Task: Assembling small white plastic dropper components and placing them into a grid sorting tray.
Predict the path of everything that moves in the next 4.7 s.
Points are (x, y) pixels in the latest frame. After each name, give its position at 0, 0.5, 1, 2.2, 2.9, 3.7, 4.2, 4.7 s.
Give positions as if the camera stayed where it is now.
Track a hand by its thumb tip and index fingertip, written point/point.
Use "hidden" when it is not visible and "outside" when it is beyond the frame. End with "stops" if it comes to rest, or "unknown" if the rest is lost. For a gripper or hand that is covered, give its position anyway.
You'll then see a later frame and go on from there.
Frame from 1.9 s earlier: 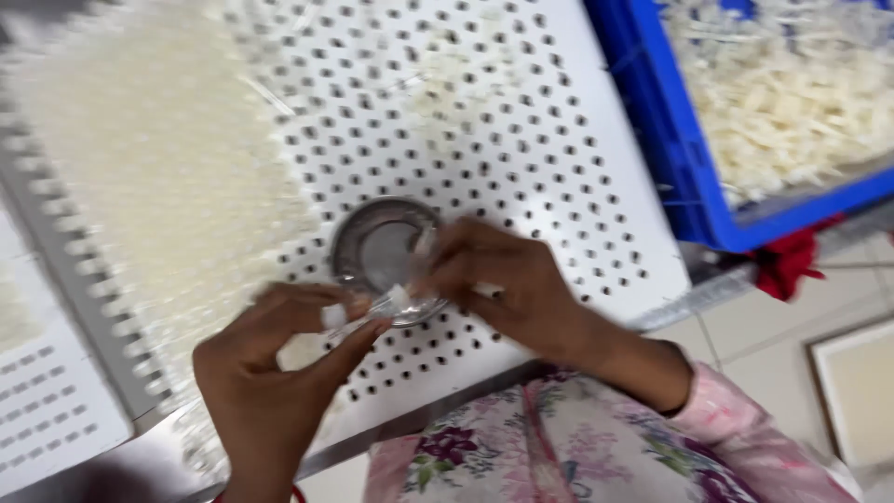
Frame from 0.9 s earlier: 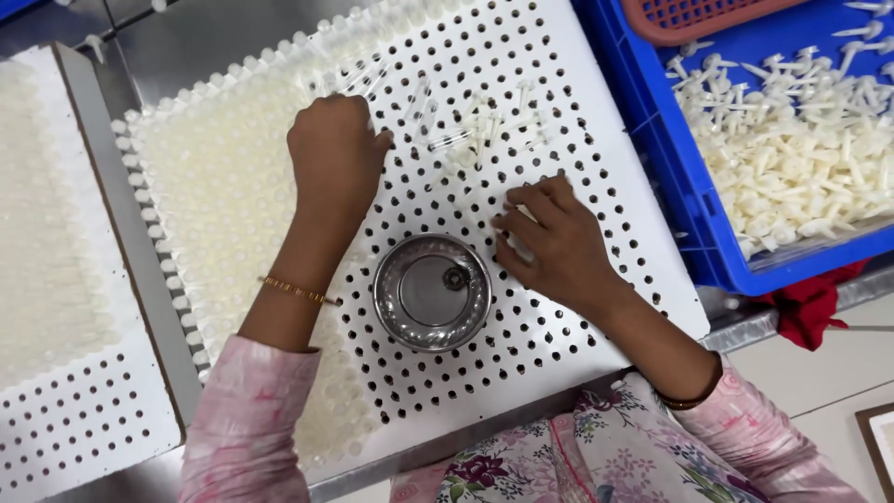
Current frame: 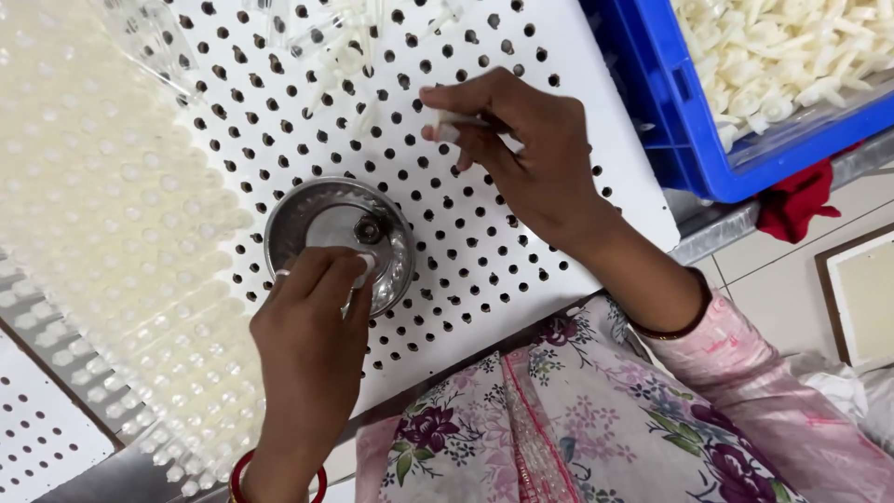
clear tube: (360, 271) (356, 325) hidden hidden hidden hidden hidden hidden
white dropper tip: (461, 122) (396, 317) hidden hidden hidden hidden hidden hidden
clear tube: hidden hidden hidden (312, 248) (361, 275) (249, 310) hidden hidden
white dropper tip: hidden hidden hidden (467, 138) (450, 229) (266, 289) hidden hidden
left hand: (364, 285)/(359, 267) (367, 337)/(352, 313) (230, 297)/(202, 314) (338, 251)/(316, 218) (371, 276)/(355, 252) (292, 331)/(270, 336) (238, 276)/(230, 266) (244, 284)/(243, 267)
right hand: (448, 126)/(434, 104) (430, 304)/(417, 307) (485, 139)/(462, 103) (471, 142)/(486, 135) (466, 224)/(469, 217) (463, 217)/(446, 168) (401, 145)/(360, 86) (384, 139)/(369, 121)

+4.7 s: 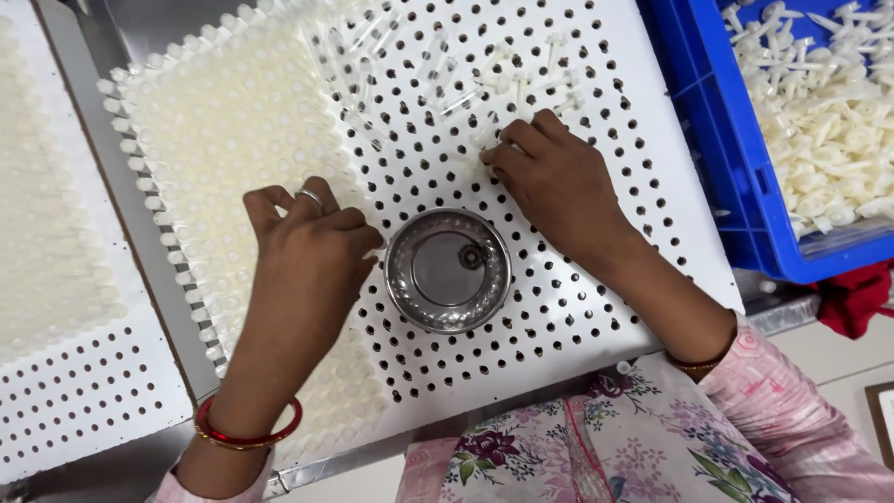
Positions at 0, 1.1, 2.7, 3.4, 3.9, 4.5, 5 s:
white dropper tip: hidden hidden hidden (568, 171) (503, 302) hidden hidden
left hand: (372, 265)/(376, 250) (545, 310)/(517, 189) (362, 133)/(370, 125) (441, 297)/(445, 275) (436, 283)/(435, 272) (360, 273)/(347, 271) (381, 255)/(381, 238)
right hand: (498, 177)/(491, 161) (603, 259)/(578, 248) (884, 153)/outside (549, 229)/(554, 210) (517, 305)/(518, 291) (559, 214)/(552, 173) (588, 195)/(579, 166)

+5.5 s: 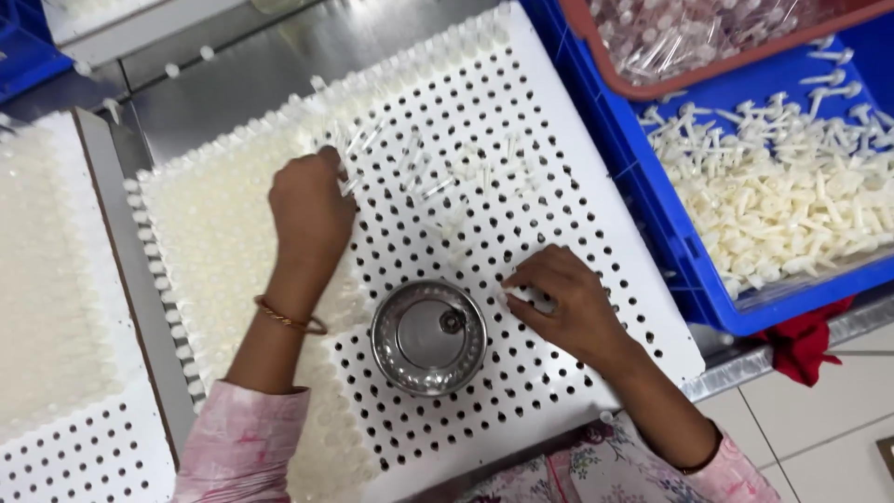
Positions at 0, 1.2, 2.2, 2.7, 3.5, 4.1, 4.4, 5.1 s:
small steel bowl: (429, 338) (429, 338) (429, 338) (429, 338) (429, 338) (429, 338) (429, 338) (454, 362)
clear tube: (346, 184) (416, 403) hidden hidden hidden hidden hidden hidden
white dropper tip: (504, 295) (454, 392) hidden hidden hidden hidden hidden hidden
clear tube: hidden hidden hidden hidden (445, 375) (440, 386) (429, 410) hidden
white dropper tip: hidden hidden hidden (547, 313) (540, 313) (511, 393) (460, 403) hidden
left hand: (345, 196)/(338, 175) (425, 417)/(421, 391) (338, 377)/(331, 367) (349, 354)/(339, 338) (449, 381)/(448, 359) (449, 390)/(444, 373) (443, 421)/(432, 398) (356, 384)/(351, 376)
right hand: (509, 303)/(512, 287) (488, 398)/(484, 396) (535, 247)/(528, 235) (544, 321)/(546, 303) (535, 321)/(546, 308) (520, 392)/(523, 384) (487, 408)/(476, 397) (460, 440)/(398, 341)

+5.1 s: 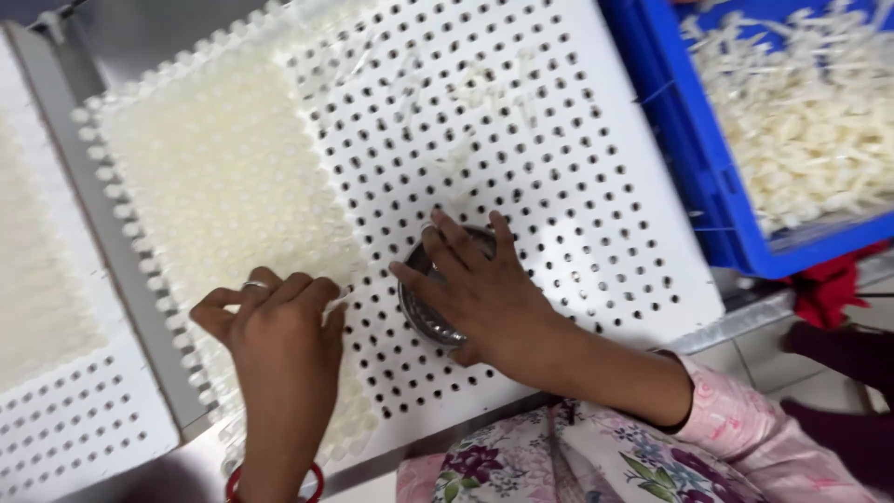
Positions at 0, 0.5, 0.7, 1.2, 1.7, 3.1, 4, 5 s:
small steel bowl: (454, 285) (493, 276) stops
clear tube: hidden hidden (419, 81) (433, 276) (498, 275) hidden hidden hidden
white dropper tip: hidden (533, 108) (537, 94) (558, 172) (574, 228) hidden hidden hidden
clear tube: hidden hidden hidden hidden hidden hidden (378, 63) (506, 261)
bunch of white dropper tips: hidden (486, 75) (486, 75) (486, 75) (486, 75) hidden (600, 152) (674, 271)
left hand: (347, 309)/(341, 300) (391, 149)/(382, 135) (417, 88)/(409, 75) (441, 283)/(439, 257) (475, 321)/(492, 297) (299, 312)/(279, 308) (386, 82)/(377, 62) (512, 281)/(507, 268)
right hand: (461, 363)/(391, 262) (535, 150)/(534, 88) (545, 127)/(543, 91) (559, 203)/(555, 179) (571, 232)/(575, 219) (435, 117)/(431, 65) (627, 114)/(582, 103) (588, 290)/(591, 275)

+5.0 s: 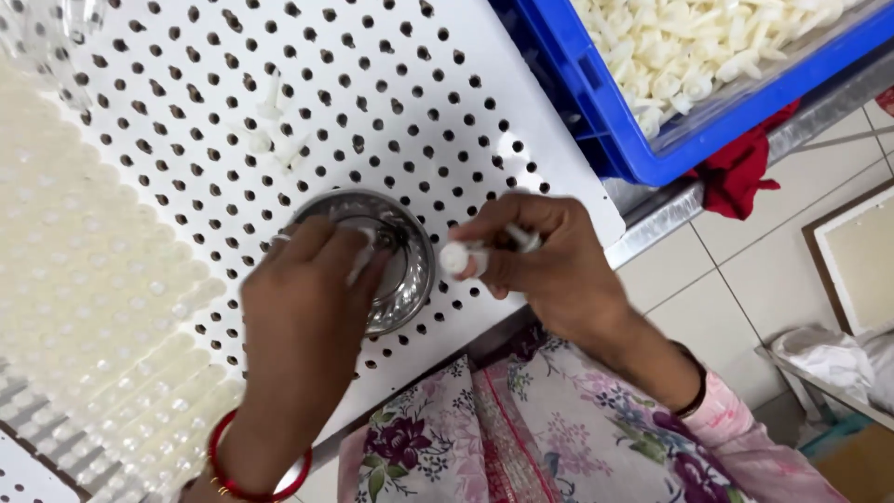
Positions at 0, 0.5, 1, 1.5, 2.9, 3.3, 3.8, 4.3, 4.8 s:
clear tube: (366, 251) (338, 347) (192, 371) hidden hidden hidden hidden hidden hidden
white dropper tip: (455, 257) (386, 332) hidden hidden hidden hidden hidden hidden hidden
bunch of white dropper tips: (522, 239) (497, 227) (471, 216) hidden hidden (456, 236) (509, 169) hidden hidden
clear tube: hidden hidden hidden hidden (371, 360) (149, 416) (137, 334) hidden hidden
left hand: (379, 272)/(368, 259) (365, 357)/(350, 331) (218, 364)/(191, 368) (131, 55)/(105, 53) (359, 370)/(348, 345) (185, 402)/(140, 424) (165, 335)/(145, 327) outside (227, 241)/(217, 200)
right hand: (469, 262)/(468, 244) (416, 329)/(415, 331) (484, 237)/(445, 207) (510, 224)/(454, 173) (447, 360)/(440, 365) (451, 252)/(424, 227) (525, 180)/(498, 158) (475, 200)/(465, 170) (467, 204)/(469, 172)

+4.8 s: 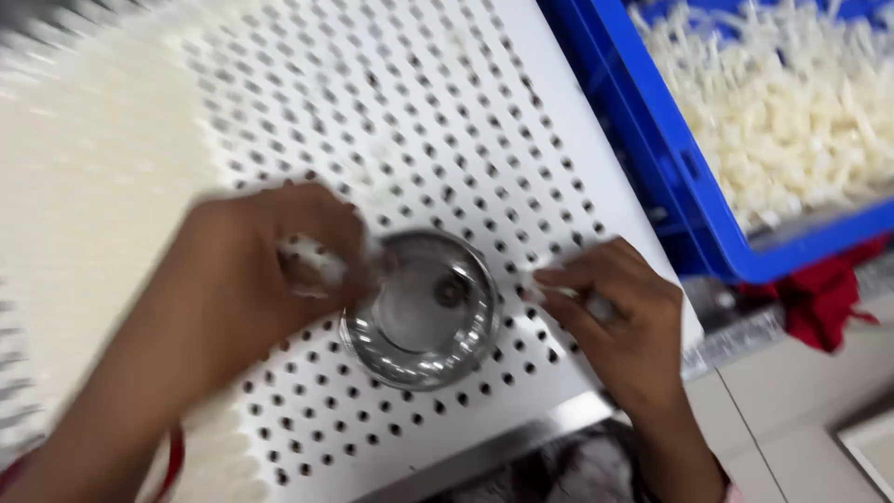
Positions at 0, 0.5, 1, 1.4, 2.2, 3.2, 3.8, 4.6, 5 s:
clear tube: (319, 263) (433, 302) (407, 386) hidden hidden hidden hidden hidden hidden
white dropper tip: (531, 288) (532, 329) (453, 376) hidden hidden hidden hidden hidden hidden
clear tube: hidden hidden (307, 167) (307, 167) (324, 132) (463, 313) (445, 339) (439, 354) (222, 417)
white dropper tip: hidden hidden hidden hidden hidden hidden (469, 348) (458, 330) hidden
bunch of white dropper tips: (388, 222) (388, 222) (388, 222) (388, 222) hidden (612, 227) hidden hidden (566, 284)
left hand: (364, 288)/(366, 257) (445, 334)/(431, 320) (423, 412)/(410, 373) (250, 402)/(235, 398) (332, 152)/(310, 115) (442, 321)/(438, 285) (389, 311)/(401, 303) (409, 357)/(402, 322) (251, 394)/(228, 394)
right hand: (543, 298)/(551, 272) (542, 336)/(553, 319) (481, 388)/(485, 377) (436, 95)/(434, 5) (398, 189)/(376, 163) (594, 183)/(555, 156) (498, 343)/(498, 330) (485, 347)/(490, 343) (576, 297)/(574, 252)

